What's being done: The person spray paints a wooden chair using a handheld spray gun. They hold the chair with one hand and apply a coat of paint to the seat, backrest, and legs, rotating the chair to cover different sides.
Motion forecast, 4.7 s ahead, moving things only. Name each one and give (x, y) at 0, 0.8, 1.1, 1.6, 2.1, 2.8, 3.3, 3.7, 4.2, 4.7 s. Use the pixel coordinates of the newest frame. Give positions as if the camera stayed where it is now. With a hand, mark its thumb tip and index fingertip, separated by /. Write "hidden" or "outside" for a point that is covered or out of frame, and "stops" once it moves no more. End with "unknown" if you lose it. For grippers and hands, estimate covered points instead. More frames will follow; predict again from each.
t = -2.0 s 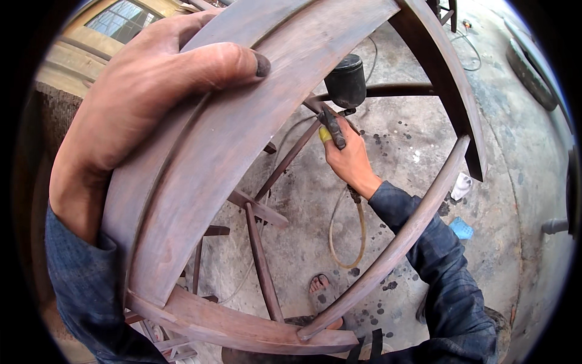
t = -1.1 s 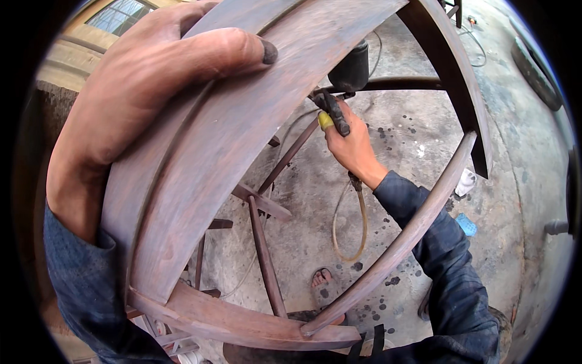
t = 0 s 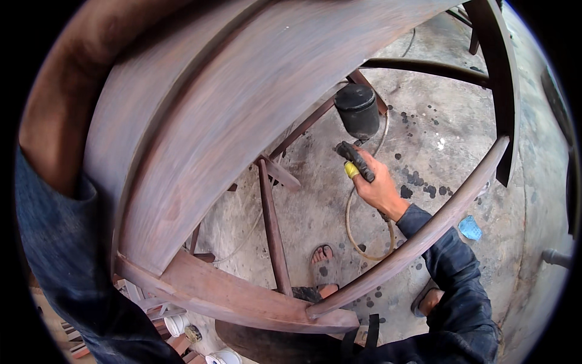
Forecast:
black spray gun with paint cup and hose: (355, 146) (360, 132) (375, 109) (334, 153) (324, 156) (319, 167) (323, 143) (347, 143) (329, 138) (327, 137)
right hand: (349, 168)/(349, 147) (354, 152)/(353, 133) (369, 128)/(370, 106) (333, 164)/(330, 144) (325, 174)/(322, 159) (322, 187)/(316, 169) (325, 161)/(318, 149) (364, 161)/(361, 158) (322, 151)/(322, 143) (323, 153)/(321, 147)

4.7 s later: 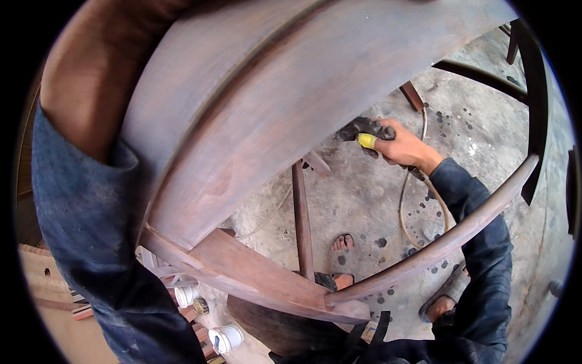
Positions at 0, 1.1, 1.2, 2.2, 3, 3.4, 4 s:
black spray gun with paint cup and hose: (366, 126) (380, 142) (384, 146) (377, 143) (386, 141) (390, 140) hidden
right hand: (361, 141)/(359, 136) (401, 162)/(398, 153) (407, 168)/(402, 156) (403, 165)/(395, 153) (361, 144)/(368, 126) (395, 152)/(394, 152) (347, 154)/(345, 134)

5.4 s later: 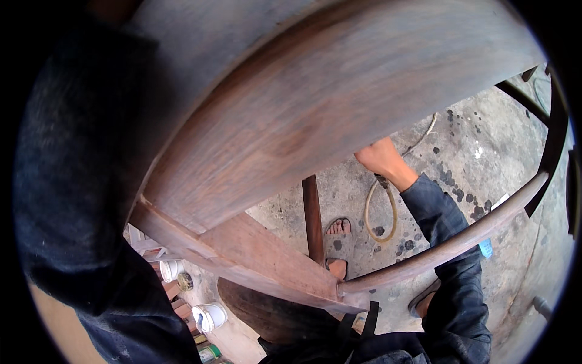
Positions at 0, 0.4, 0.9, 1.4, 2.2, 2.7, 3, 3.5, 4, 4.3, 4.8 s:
reddish-brown wooden chair: hidden hidden hidden hidden hidden hidden hidden (325, 45) (516, 74) (472, 58) (424, 19)
black spray gun with paint cup and hose: hidden (366, 147) (365, 144) (359, 160) (356, 161) (364, 178) (363, 162) (417, 200) (493, 297) hidden (496, 363)
right hand: (345, 137)/(340, 115) (344, 143)/(343, 121) (345, 141)/(343, 120) (356, 180)/(356, 161) (352, 181)/(352, 161) (360, 195)/(361, 178) (358, 181)/(359, 161) (399, 232)/(404, 214) (468, 306)/(481, 289) (516, 352)/(532, 330) outside/(491, 363)

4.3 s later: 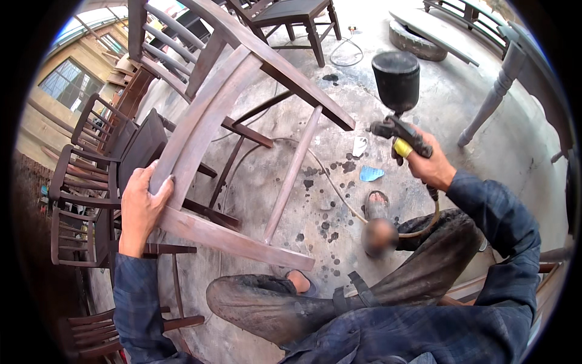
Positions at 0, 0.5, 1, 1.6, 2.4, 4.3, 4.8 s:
reddish-brown wooden chair: (209, 123) (202, 120) (194, 129) (189, 146) (206, 126) stops
black spray gun with paint cup and hose: (397, 120) (382, 163) (383, 134) (364, 214) (380, 162) (380, 153) (371, 194)
right hand: (396, 146)/(389, 132) (392, 192)/(378, 169) (390, 161)/(377, 144) (385, 248)/(373, 238) (393, 195)/(378, 177) (390, 183)/(377, 163) (383, 223)/(365, 203)

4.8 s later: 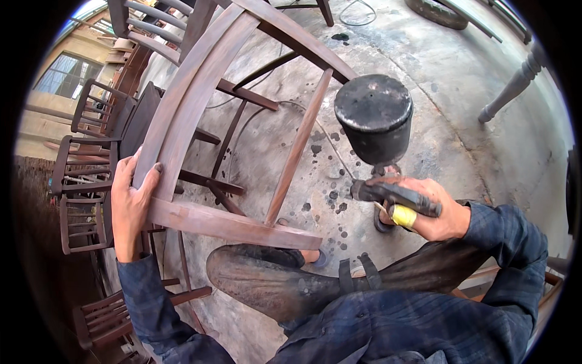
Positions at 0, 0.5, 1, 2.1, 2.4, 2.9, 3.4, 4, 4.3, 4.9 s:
black spray gun with paint cup and hose: (382, 177) (397, 112) (399, 103) (396, 118) (402, 90) (415, 70) (428, 103) outside outside (427, 56)
left hand: (154, 172)/(144, 149) (154, 173)/(142, 150) (149, 175)/(140, 156) (138, 166)/(133, 158) (136, 169)/(133, 161) (138, 168)/(134, 161) (140, 171)/(135, 161) (147, 173)/(137, 155) (148, 172)/(137, 154) (143, 170)/(136, 155)
right hand: (393, 213)/(374, 188) (401, 145)/(389, 126) (399, 130)/(389, 123) (393, 153)/(382, 136) (396, 113)/(387, 103) (407, 91)/(397, 89) (417, 115)/(415, 119) (374, 20)/(365, 23) outside (422, 70)/(420, 77)

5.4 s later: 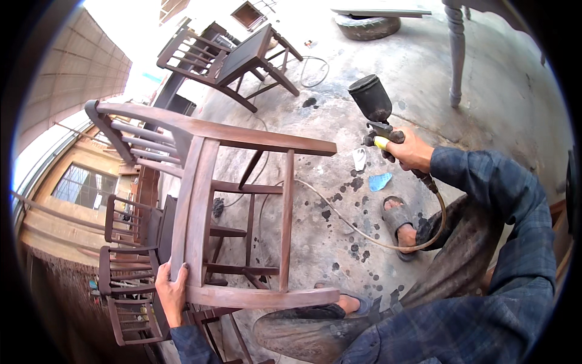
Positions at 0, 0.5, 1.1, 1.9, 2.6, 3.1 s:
black spray gun with paint cup and hose: (380, 126) (295, 97) (326, 107) (324, 124) (260, 124) (258, 150)
right hand: (386, 144)/(383, 146) (304, 123)/(305, 127) (328, 133)/(326, 137) (332, 151)/(321, 145) (271, 153)/(263, 153) (274, 179)/(268, 175)

